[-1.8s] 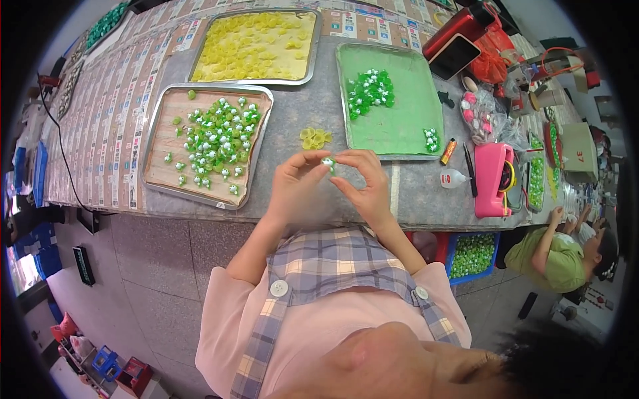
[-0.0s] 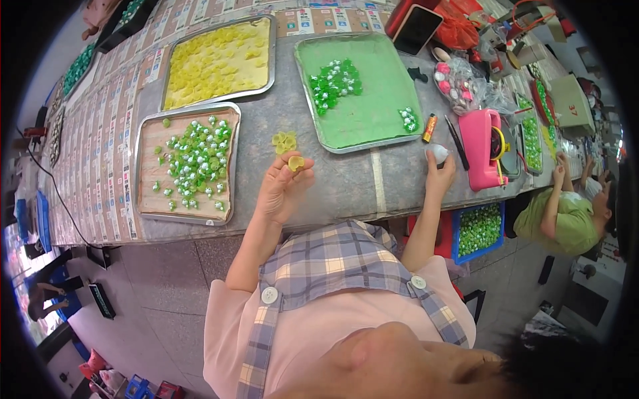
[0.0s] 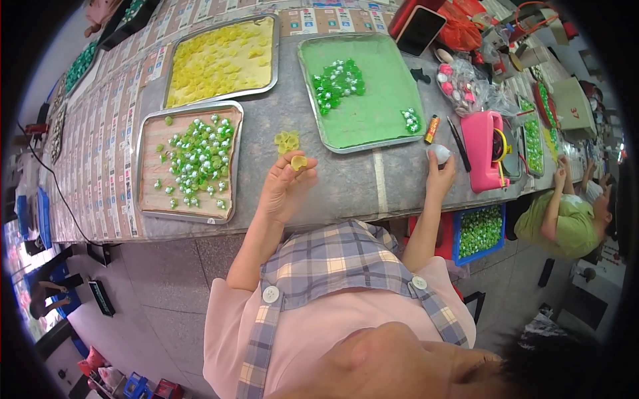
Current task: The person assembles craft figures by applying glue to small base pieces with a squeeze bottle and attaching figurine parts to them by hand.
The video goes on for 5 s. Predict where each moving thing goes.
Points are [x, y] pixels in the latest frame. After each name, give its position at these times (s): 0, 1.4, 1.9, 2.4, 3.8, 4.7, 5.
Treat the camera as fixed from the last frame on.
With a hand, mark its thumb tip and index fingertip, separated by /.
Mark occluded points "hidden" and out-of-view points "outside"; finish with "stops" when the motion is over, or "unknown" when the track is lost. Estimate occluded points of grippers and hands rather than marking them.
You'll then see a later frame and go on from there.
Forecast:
white glue squeeze bottle: [439, 154] [358, 180] [360, 176] [359, 176] [438, 155] stops
small yellow base piece: [299, 163] [303, 164] [303, 163] [306, 164] [305, 158] [304, 165] [305, 180]
green and white figurine part: hidden hidden hidden hidden hidden [328, 155] [323, 176]
left hand: [288, 166]/[298, 153] [292, 168]/[303, 153] [292, 166]/[303, 153] [294, 166]/[307, 154] [294, 160]/[306, 151] [292, 166]/[304, 155] [293, 181]/[305, 169]
right hand: [429, 153]/[444, 147] [346, 186]/[368, 172] [348, 181]/[369, 169] [346, 180]/[367, 169] [425, 135]/[437, 129] [332, 156]/[325, 145] [331, 178]/[323, 166]

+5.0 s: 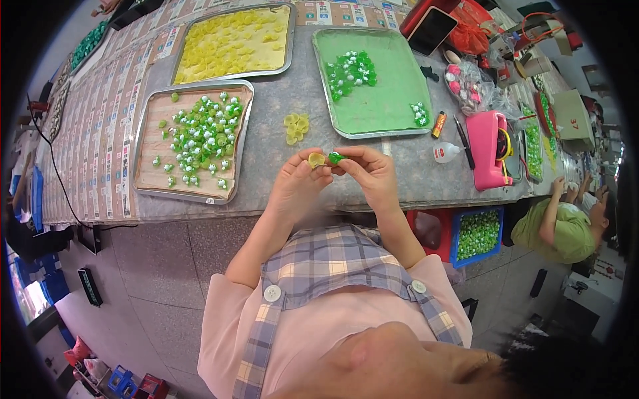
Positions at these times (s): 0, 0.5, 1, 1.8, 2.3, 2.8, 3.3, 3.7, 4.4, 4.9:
small yellow base piece: [316, 160] [324, 166] [328, 168] [330, 167] [332, 171] [331, 174] hidden hidden hidden hidden
green and white figurine part: [335, 158] [338, 164] [330, 165] [331, 166] [332, 170] [330, 172] hidden hidden hidden hidden
small yellow base piece: hidden hidden hidden hidden hidden hidden hidden [292, 143] [317, 154] [317, 153]
left hand: [305, 159]/[317, 149] [320, 170]/[325, 158] [327, 170]/[330, 157] [330, 171]/[328, 151] [329, 173]/[330, 162] [326, 168]/[336, 163] [221, 151]/[215, 145] [246, 148]/[238, 135] [319, 160]/[319, 148] [306, 154]/[317, 142]
right hand: [344, 160]/[336, 148] [346, 171]/[346, 160] [341, 174]/[342, 164] [336, 177]/[341, 157] [334, 183]/[340, 165] [329, 179]/[334, 164] [305, 141]/[303, 133] [299, 148]/[300, 142] [391, 161]/[395, 148] [433, 150]/[444, 144]

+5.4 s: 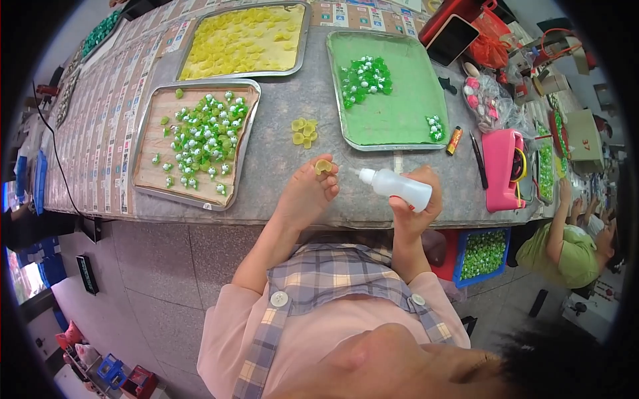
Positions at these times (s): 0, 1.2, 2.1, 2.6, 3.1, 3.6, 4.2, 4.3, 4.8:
white glue squeeze bottle: [397, 187] [384, 187] [411, 183] [466, 168] [464, 173] stops
green and white figurine part: hidden hidden hidden hidden hidden [358, 117] [364, 132] [365, 132] [343, 166]
right hand: [382, 197]/[406, 179] [367, 192]/[391, 181] [404, 185]/[419, 174] [459, 166]/[469, 161] [404, 121]/[406, 113] [363, 121]/[367, 115] [381, 130]/[382, 120] [369, 136]/[370, 125] [351, 168]/[343, 154]

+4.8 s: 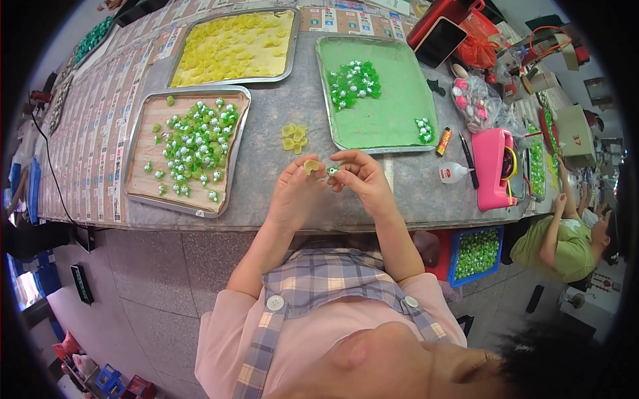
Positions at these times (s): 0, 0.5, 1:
left hand: [299, 167]/[312, 155] [301, 169]/[315, 157] [315, 173]/[324, 160]
right hand: [340, 173]/[332, 159] [341, 178]/[337, 165] [333, 182]/[336, 172]

